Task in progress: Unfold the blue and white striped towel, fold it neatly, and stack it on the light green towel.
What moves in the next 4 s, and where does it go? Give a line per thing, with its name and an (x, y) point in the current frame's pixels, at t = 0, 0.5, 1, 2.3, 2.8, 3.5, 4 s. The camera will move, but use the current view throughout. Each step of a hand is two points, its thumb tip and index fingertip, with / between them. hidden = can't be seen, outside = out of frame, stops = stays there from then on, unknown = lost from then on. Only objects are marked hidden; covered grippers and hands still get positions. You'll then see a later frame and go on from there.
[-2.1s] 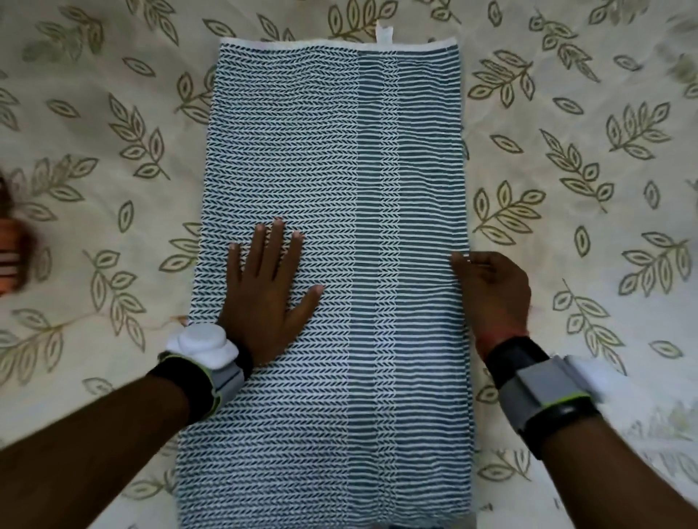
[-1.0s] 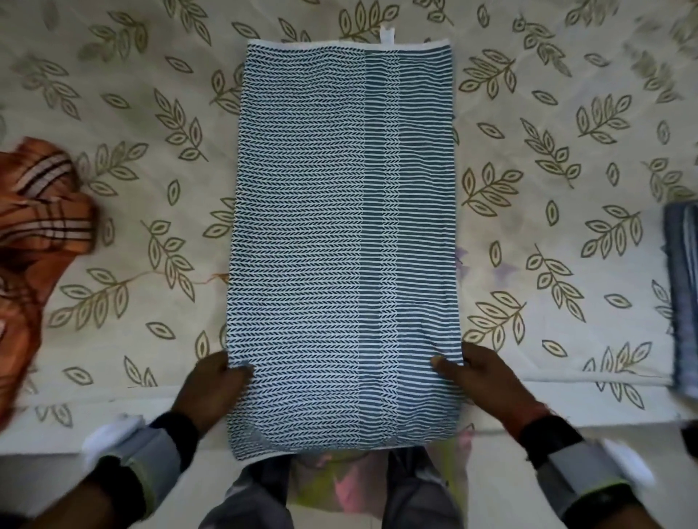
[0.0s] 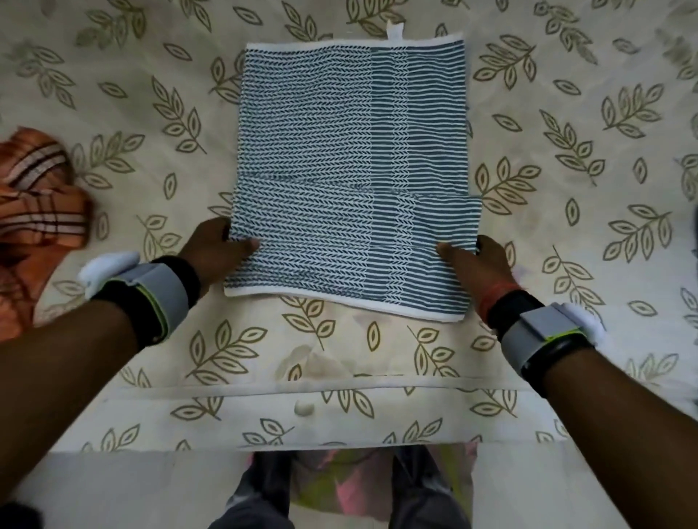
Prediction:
blue and white striped towel: (354, 180) (354, 219) (352, 200) (348, 193) (348, 193) (352, 215) (353, 215)
left hand: (262, 241)/(259, 231) (259, 324)/(250, 313) (223, 97)/(250, 101) (317, 153)/(309, 120) (282, 265)/(285, 227) (254, 294)/(241, 293) (238, 313)/(251, 286)
right hand: (439, 245)/(446, 241) (448, 325)/(473, 312) (481, 111)/(467, 106) (395, 152)/(401, 123) (415, 243)/(424, 210) (452, 288)/(479, 261) (464, 308)/(453, 273)

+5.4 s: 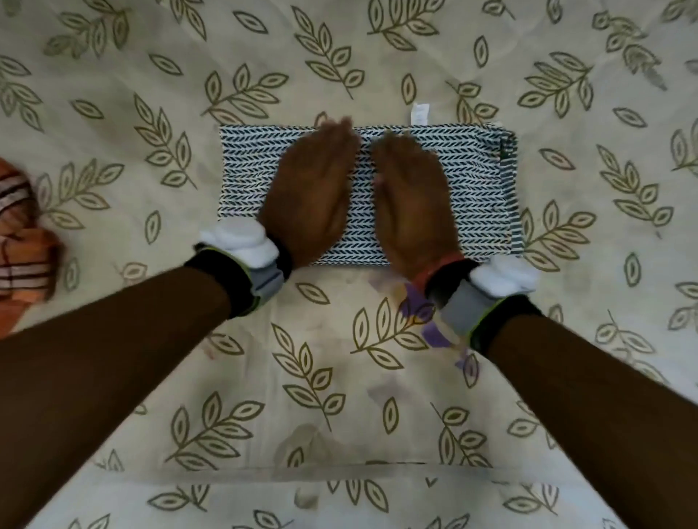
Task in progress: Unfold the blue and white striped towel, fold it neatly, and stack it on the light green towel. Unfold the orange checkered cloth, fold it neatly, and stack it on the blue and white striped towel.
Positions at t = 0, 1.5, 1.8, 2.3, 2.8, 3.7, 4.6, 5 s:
blue and white striped towel: (366, 196) outside outside outside hidden hidden hidden hidden
orange checkered cloth: (24, 251) (24, 251) (24, 251) (24, 251) (24, 251) (24, 251) (184, 256) (265, 130)
left hand: (341, 184)/(347, 139) outside outside outside (474, 317)/(473, 267) outside outside unknown
right hand: (385, 183)/(386, 145) outside outside outside (576, 376)/(568, 363) outside outside unknown

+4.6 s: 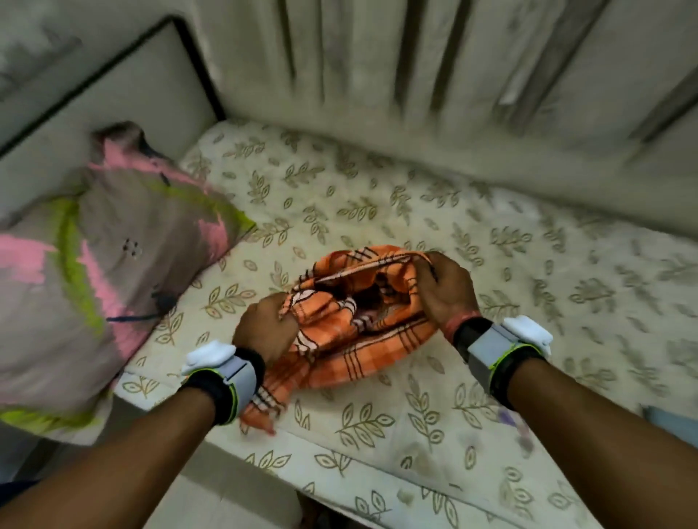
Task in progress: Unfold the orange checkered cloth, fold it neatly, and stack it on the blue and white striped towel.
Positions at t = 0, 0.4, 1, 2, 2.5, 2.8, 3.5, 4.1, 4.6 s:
orange checkered cloth: (349, 322) (571, 302) hidden outside outside outside outside outside outside
left hand: (300, 306)/(299, 304) (426, 176)/(425, 193) unknown
right hand: (420, 257)/(418, 270) outside/(675, 216) outside unknown

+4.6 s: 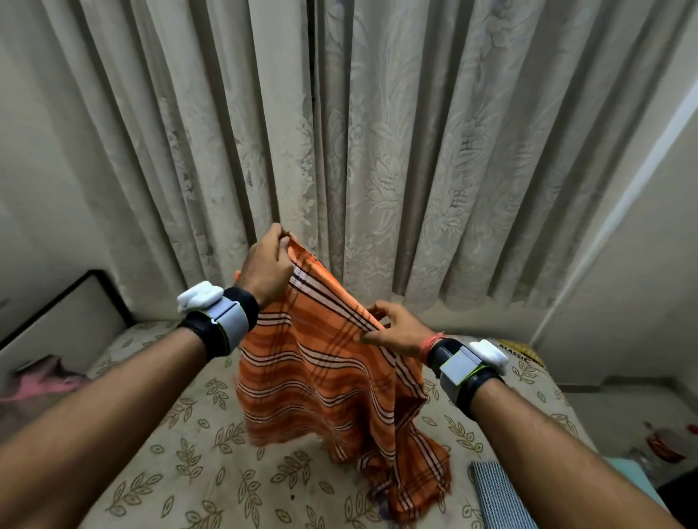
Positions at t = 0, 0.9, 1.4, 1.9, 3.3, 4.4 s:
orange checkered cloth: (333, 376) (321, 364) (316, 375) (354, 395) (332, 384) (342, 405)
left hand: (284, 241)/(288, 246) (217, 202)/(229, 200) (209, 216)/(213, 217) (346, 316)/(349, 305) (282, 280)/(270, 282) (331, 290)/(341, 281)
right hand: (361, 338)/(362, 323) (397, 402)/(404, 394) (416, 361)/(417, 362) (358, 314)/(358, 309) (391, 311)/(387, 316) (353, 304)/(357, 309)

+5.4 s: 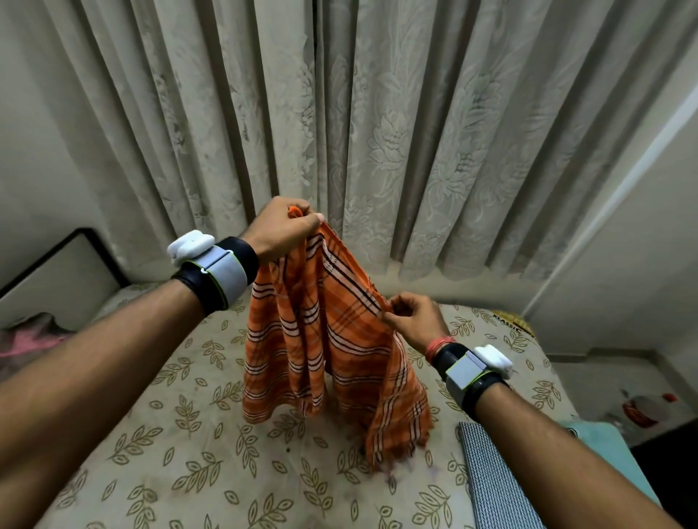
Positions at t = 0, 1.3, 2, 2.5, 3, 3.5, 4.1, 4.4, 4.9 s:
orange checkered cloth: (327, 344) (341, 378) (337, 342) (341, 377) (335, 370) (338, 353) (343, 377) (334, 365) (328, 366)
left hand: (322, 214)/(315, 233) (356, 284)/(354, 287) (321, 220)/(318, 230) (352, 280)/(362, 275) (338, 252)/(330, 266) (327, 249)/(332, 239) (350, 281)/(347, 290) (315, 254)/(319, 266) (318, 267)/(318, 272)
right hand: (381, 317)/(383, 313) (361, 277)/(363, 277) (415, 291)/(410, 297) (363, 268)/(361, 279) (392, 306)/(387, 302) (394, 284)/(391, 295) (363, 285)/(366, 294) (385, 294)/(389, 304) (396, 292)/(394, 292)

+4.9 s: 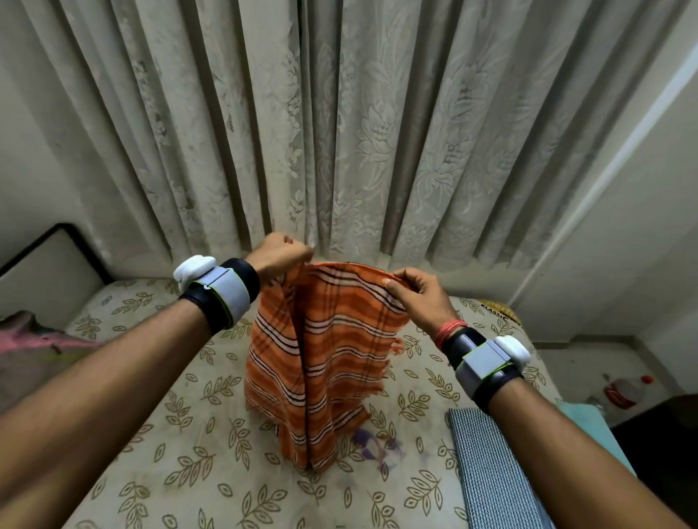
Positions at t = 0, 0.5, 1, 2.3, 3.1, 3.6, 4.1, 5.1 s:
orange checkered cloth: (318, 354) (326, 381) (322, 384) (322, 386) (320, 390) (319, 390) (319, 392) (291, 318)
left hand: (308, 257)/(307, 262) (321, 270)/(326, 270) (331, 287)/(337, 280) (333, 288)/(339, 289) (336, 295)/(336, 296) (330, 301)/(326, 306) (325, 280)/(325, 294) (220, 110)/(233, 113)
right hand: (386, 280)/(384, 281) (364, 307)/(347, 287) (346, 284)/(345, 294) (341, 296)/(335, 290) (332, 293)/(334, 296) (332, 293)/(330, 294) (330, 297)/(332, 291) (372, 388)/(389, 376)

